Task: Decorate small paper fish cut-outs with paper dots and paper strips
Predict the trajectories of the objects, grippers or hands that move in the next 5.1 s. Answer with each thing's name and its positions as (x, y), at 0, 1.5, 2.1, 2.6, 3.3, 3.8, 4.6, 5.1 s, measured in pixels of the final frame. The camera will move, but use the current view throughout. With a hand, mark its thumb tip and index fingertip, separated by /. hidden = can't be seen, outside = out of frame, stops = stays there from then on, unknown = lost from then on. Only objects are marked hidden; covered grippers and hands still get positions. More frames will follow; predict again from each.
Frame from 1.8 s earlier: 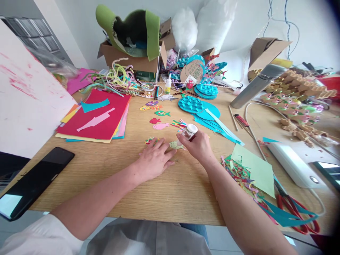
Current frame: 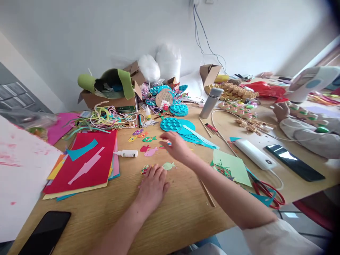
light green paper fish: (168, 166) (168, 166) (168, 166) (168, 166) (168, 166) (168, 166) (178, 176) (177, 177)
left hand: (168, 182)/(167, 172) (164, 179)/(168, 168) (165, 179)/(168, 168) (159, 178)/(167, 167) (155, 179)/(166, 165) (156, 178)/(167, 165) (165, 185)/(175, 174) (165, 185)/(175, 179)
right hand: (161, 143)/(160, 141) (191, 174)/(188, 174) (189, 176)/(180, 172) (184, 179)/(175, 174) (177, 187)/(169, 180) (178, 183)/(170, 178) (190, 173)/(192, 179) (188, 182)/(186, 183)

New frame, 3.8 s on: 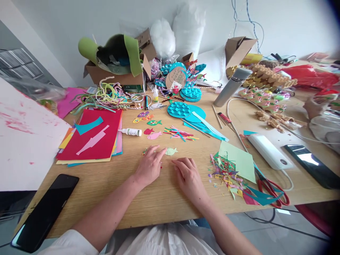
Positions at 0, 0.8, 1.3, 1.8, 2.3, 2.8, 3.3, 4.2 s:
light green paper fish: (171, 152) (179, 160) stops
left hand: (156, 160)/(169, 149) (165, 167)/(176, 159) (164, 167)/(175, 164) (163, 167)/(171, 167) (163, 165)/(173, 164) (166, 147)/(177, 145) (176, 118)/(178, 117) (182, 132)/(180, 127)
right hand: (177, 167)/(170, 162) (192, 160)/(192, 166) (188, 168)/(186, 169) (191, 164)/(188, 164) (186, 134)/(183, 136) (179, 130)/(179, 133) (185, 137)/(185, 139) (187, 139)/(189, 147)

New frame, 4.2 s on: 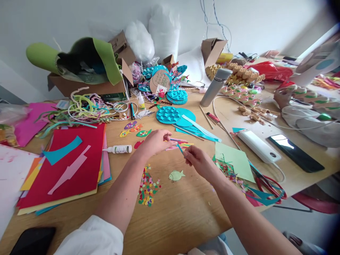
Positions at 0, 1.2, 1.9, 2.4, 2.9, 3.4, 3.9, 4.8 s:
short blue paper strip: (181, 149) (179, 179) (173, 152) (168, 154) stops
long yellow paper strip: hidden hidden (187, 144) (187, 144) (186, 144) (192, 136) (193, 166) (179, 183)
left hand: (176, 143)/(173, 136) (176, 172)/(175, 165) (170, 149)/(167, 153) (167, 149)/(166, 154) (166, 149)/(165, 151) (180, 143)/(174, 131) (184, 151)/(184, 145) (170, 167)/(174, 167)
right hand: (183, 151)/(186, 157) (179, 180)/(183, 187) (197, 150)/(195, 153) (193, 144)/(190, 145) (196, 142)/(192, 143) (202, 141)/(201, 140) (203, 177)/(205, 178) (186, 196)/(185, 199)

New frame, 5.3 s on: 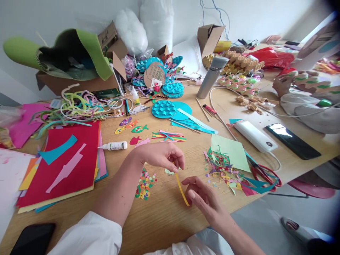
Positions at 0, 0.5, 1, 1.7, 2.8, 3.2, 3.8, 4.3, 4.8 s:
light green paper fish: (169, 171) (169, 171) (169, 171) (169, 171) (191, 216) (197, 239) outside (215, 248) (199, 216)
long yellow paper strip: (182, 188) (190, 192) (184, 169) (209, 189) outside outside outside outside (240, 245)
left hand: (178, 173)/(182, 172) (178, 167)/(183, 166) (180, 159)/(186, 156) (158, 175)/(166, 177) (189, 246)/(187, 224) (186, 250)/(192, 250) outside (191, 249)/(191, 223) (204, 236)/(198, 204)
right hand: (187, 190)/(182, 189) (185, 176)/(185, 185) (189, 173)/(189, 181) (208, 188)/(206, 191) (231, 252)/(226, 252) outside outside outside/(238, 253) (219, 217)/(217, 211)

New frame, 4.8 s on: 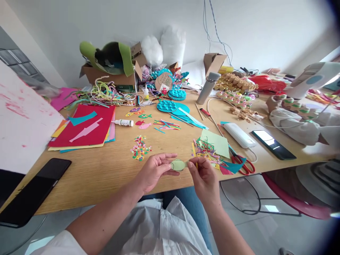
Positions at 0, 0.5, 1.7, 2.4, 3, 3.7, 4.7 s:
light green paper fish: (178, 165) (160, 131) (149, 130) (148, 126) (153, 130) stops
long yellow paper strip: (194, 152) (168, 130) (168, 119) (158, 143) (164, 148) (158, 145) (159, 145)
left hand: (178, 165)/(179, 156) (157, 133)/(157, 126) (147, 131)/(148, 125) (144, 130)/(145, 123) (150, 133)/(152, 125) (151, 132)/(152, 127) (154, 133)/(154, 128)
right hand: (191, 161)/(191, 163) (168, 136)/(168, 134) (168, 124)/(167, 127) (157, 132)/(153, 142) (153, 135)/(155, 140) (153, 136)/(153, 138) (153, 135)/(155, 142)

